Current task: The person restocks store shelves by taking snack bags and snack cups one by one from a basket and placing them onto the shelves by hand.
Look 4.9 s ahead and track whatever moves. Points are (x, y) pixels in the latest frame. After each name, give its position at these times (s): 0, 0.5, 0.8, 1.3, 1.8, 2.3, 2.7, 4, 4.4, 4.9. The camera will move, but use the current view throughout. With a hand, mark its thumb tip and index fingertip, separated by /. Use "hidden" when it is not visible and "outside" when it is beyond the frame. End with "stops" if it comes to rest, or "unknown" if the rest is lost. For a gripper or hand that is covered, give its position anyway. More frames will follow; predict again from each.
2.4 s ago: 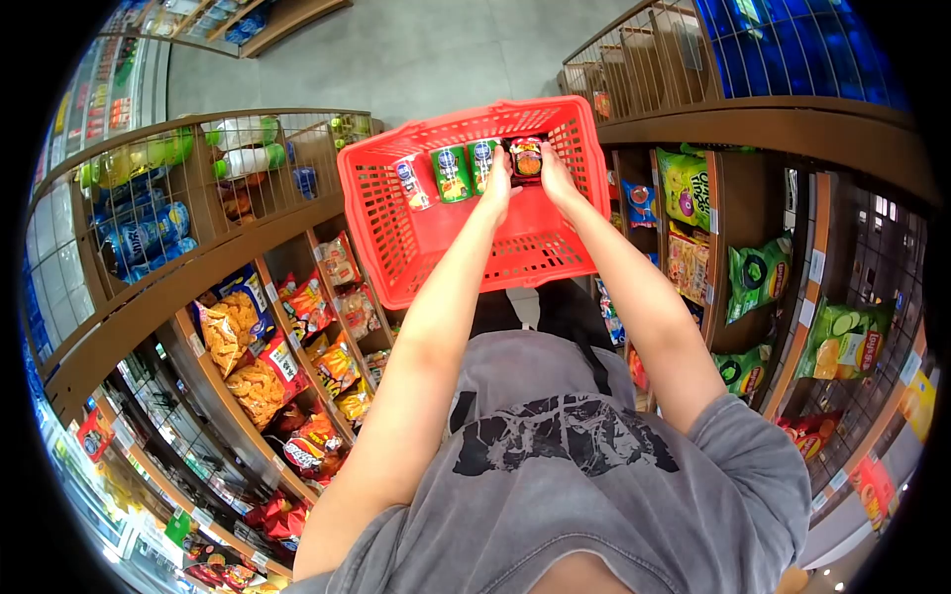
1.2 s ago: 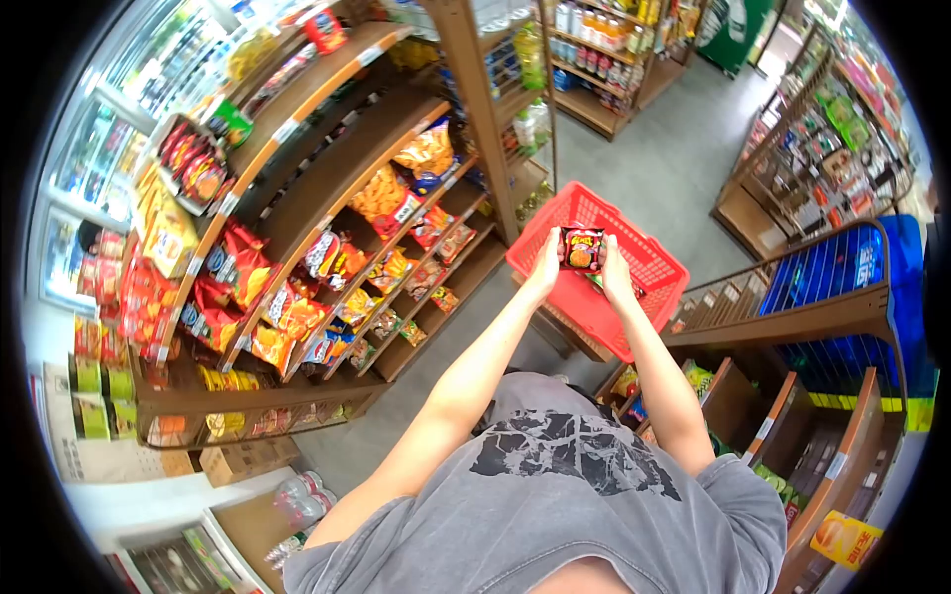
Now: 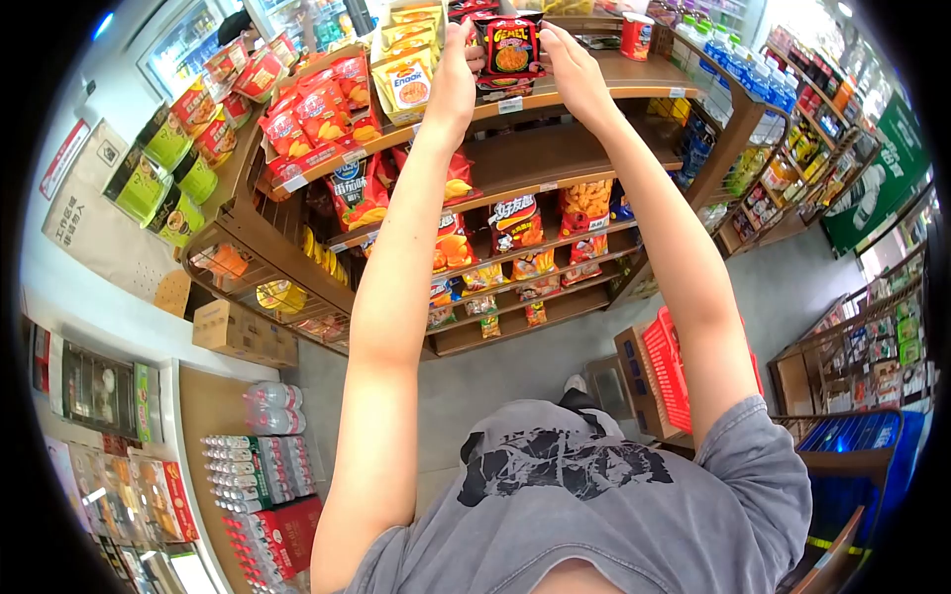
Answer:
black and red snack bag: (510, 46) (503, 62) stops
left hand: (448, 27)/(469, 25) (469, 30)/(483, 44) (484, 32)/(484, 47) (499, 57)/(488, 52) (333, 22)/outside unknown
right hand: (548, 34)/(545, 27) (524, 44)/(524, 39) (523, 44)/(522, 63) (519, 65)/(516, 57) (716, 33)/(691, 7) unknown

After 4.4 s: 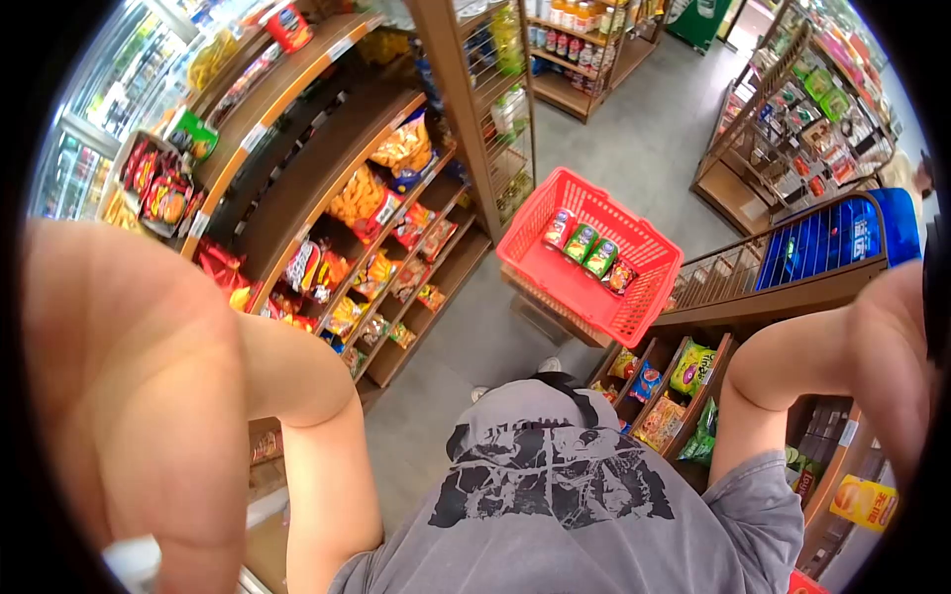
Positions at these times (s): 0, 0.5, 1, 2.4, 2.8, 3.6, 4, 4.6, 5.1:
black and red snack bag: (621, 278) (621, 278) (621, 278) (622, 281) (616, 256) (410, 198) (192, 186) (100, 172) (133, 166)

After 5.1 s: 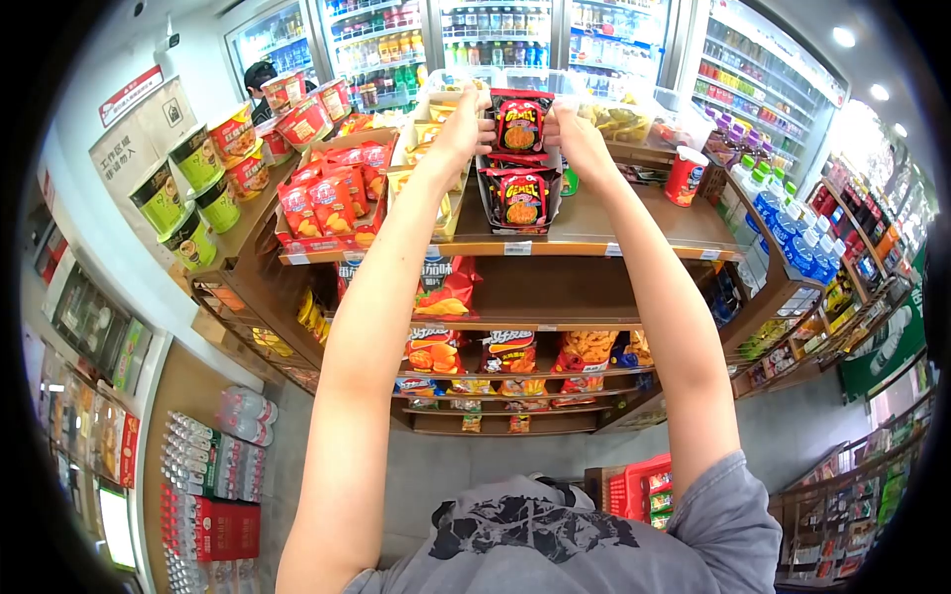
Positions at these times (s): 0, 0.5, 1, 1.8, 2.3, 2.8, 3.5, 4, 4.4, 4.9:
green snack cup: (673, 519) (673, 519) (673, 519) (673, 519) (673, 519) (673, 519) (668, 521) (664, 529) (694, 526) (721, 483)
left hand: (472, 84)/(489, 101) (461, 93)/(467, 111) (450, 149)/(486, 148) (638, 416)/(649, 419) (689, 485)/(691, 488) (692, 510)/(690, 513) (679, 514)/(668, 513) (666, 523)/(662, 514) (694, 524)/(692, 512) (713, 494)/(715, 467)
right hand: (556, 102)/(543, 121) (563, 109)/(550, 127) (618, 180)/(582, 175) (711, 459)/(692, 439) (726, 524)/(713, 511) (703, 555)/(695, 544) (672, 529)/(665, 533) (663, 532)/(664, 537) (692, 533)/(695, 532) (714, 497)/(728, 487)

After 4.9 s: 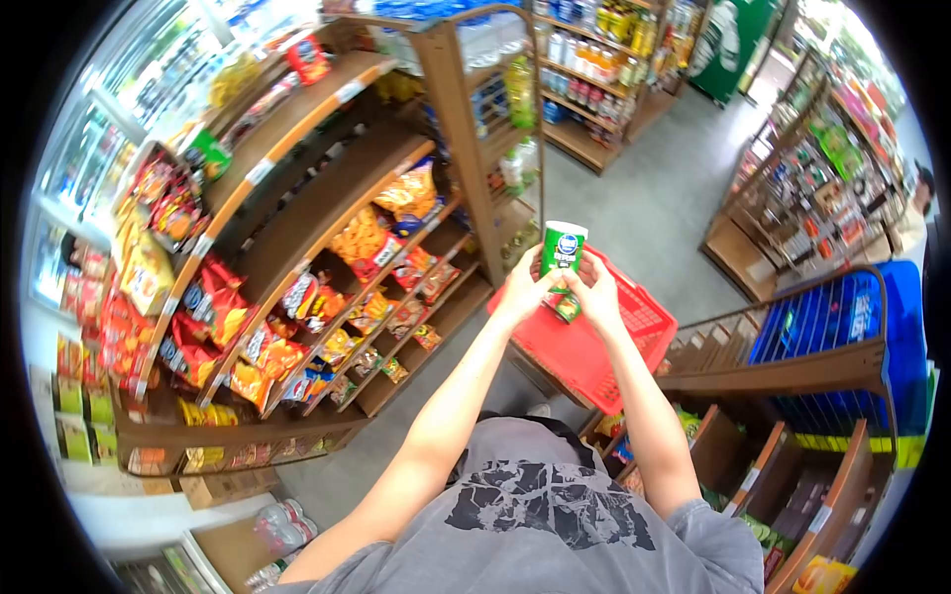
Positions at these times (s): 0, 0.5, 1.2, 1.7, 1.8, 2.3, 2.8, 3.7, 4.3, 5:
green snack cup: (562, 254) (363, 197) (211, 147) (220, 133) (224, 135) (221, 144) stops
left hand: (560, 271)/(544, 244) (349, 226)/(336, 196) (193, 177)/(184, 162) (209, 149)/(195, 148) (212, 149)/(198, 148) (215, 163)/(208, 159) (209, 224)/(208, 210) (373, 322)/(382, 309) (541, 311)/(549, 303) (566, 297)/(571, 293)
right hand: (566, 273)/(580, 251) (367, 224)/(377, 184) (206, 167)/(214, 132) (216, 144)/(221, 120) (221, 145)/(227, 120) (224, 155)/(226, 127) (235, 169)/(232, 152) (477, 310)/(472, 302) (618, 321)/(611, 315) (605, 322)/(603, 319)

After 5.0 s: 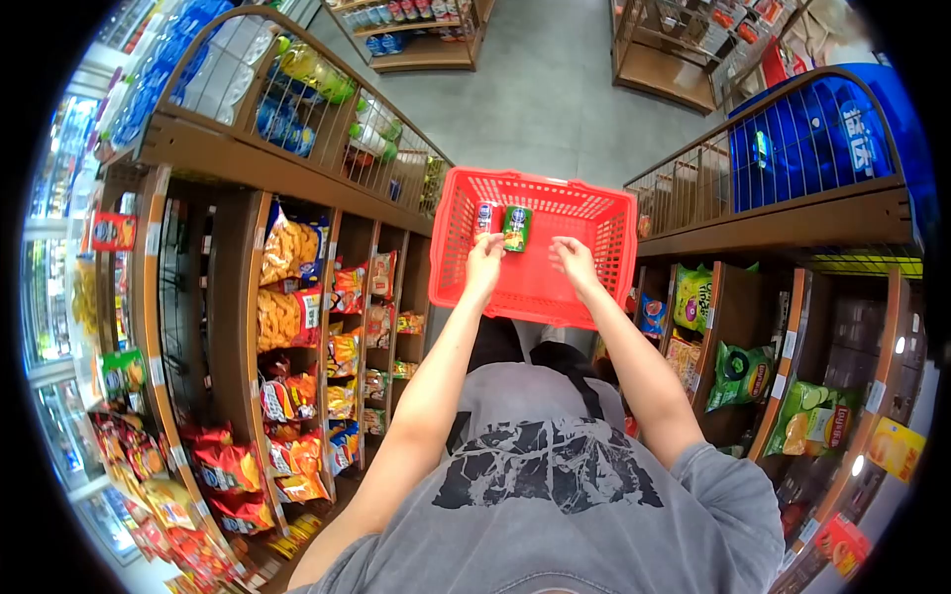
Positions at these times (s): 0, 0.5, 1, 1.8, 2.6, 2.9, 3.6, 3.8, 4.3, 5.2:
green snack cup: (516, 229) (516, 228) (520, 240) (505, 247) (212, 393) (143, 428) (107, 383) (116, 372) (126, 375) (126, 367)
left hand: (498, 244)/(502, 234) (502, 228)/(499, 222) (513, 240)/(509, 240) (500, 265)/(487, 244) (220, 450)/(194, 422) (161, 482)/(136, 458) (115, 418)/(105, 413) (121, 403)/(113, 400) (134, 410)/(125, 409) (265, 431)/(261, 417)
right hand: (555, 243)/(552, 238) (528, 230)/(534, 227) (523, 244)/(536, 239) (516, 265)/(517, 230) (230, 430)/(202, 384) (163, 469)/(127, 429) (114, 406)/(90, 383) (119, 395)/(98, 373) (134, 394)/(112, 370) (271, 396)/(261, 380)

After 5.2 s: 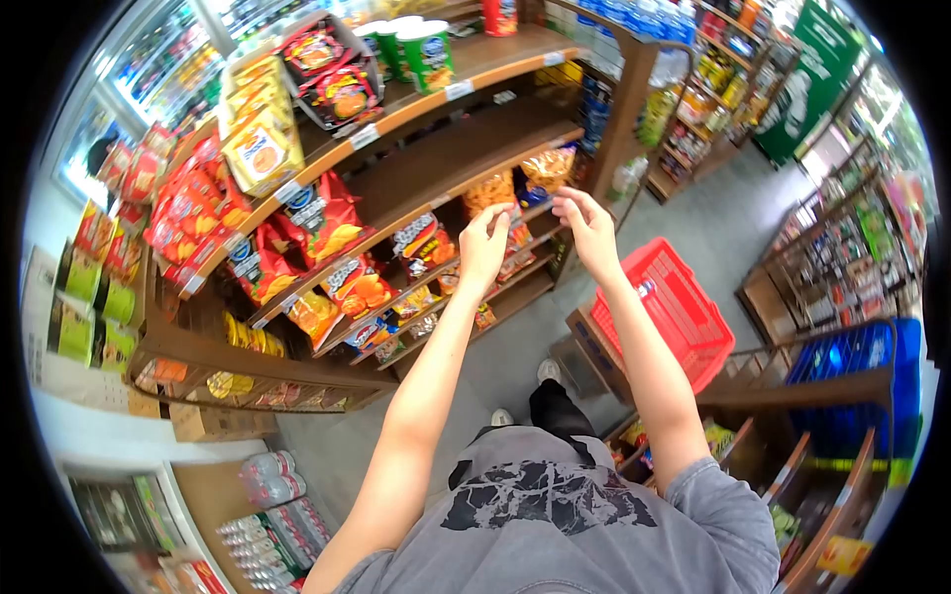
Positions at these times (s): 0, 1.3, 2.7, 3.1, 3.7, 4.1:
red snack cup: (643, 291) (643, 291) (637, 298) (649, 308) (690, 317) (694, 278)
left hand: (506, 215)/(509, 206) (655, 294)/(657, 290) (638, 294)/(627, 292) (652, 299)/(643, 299) (689, 315)/(682, 303) (693, 281)/(683, 262)
right hand: (567, 203)/(560, 190) (688, 320)/(683, 317) (641, 300)/(645, 309) (651, 311)/(655, 318) (694, 323)/(701, 322) (698, 290)/(710, 277)

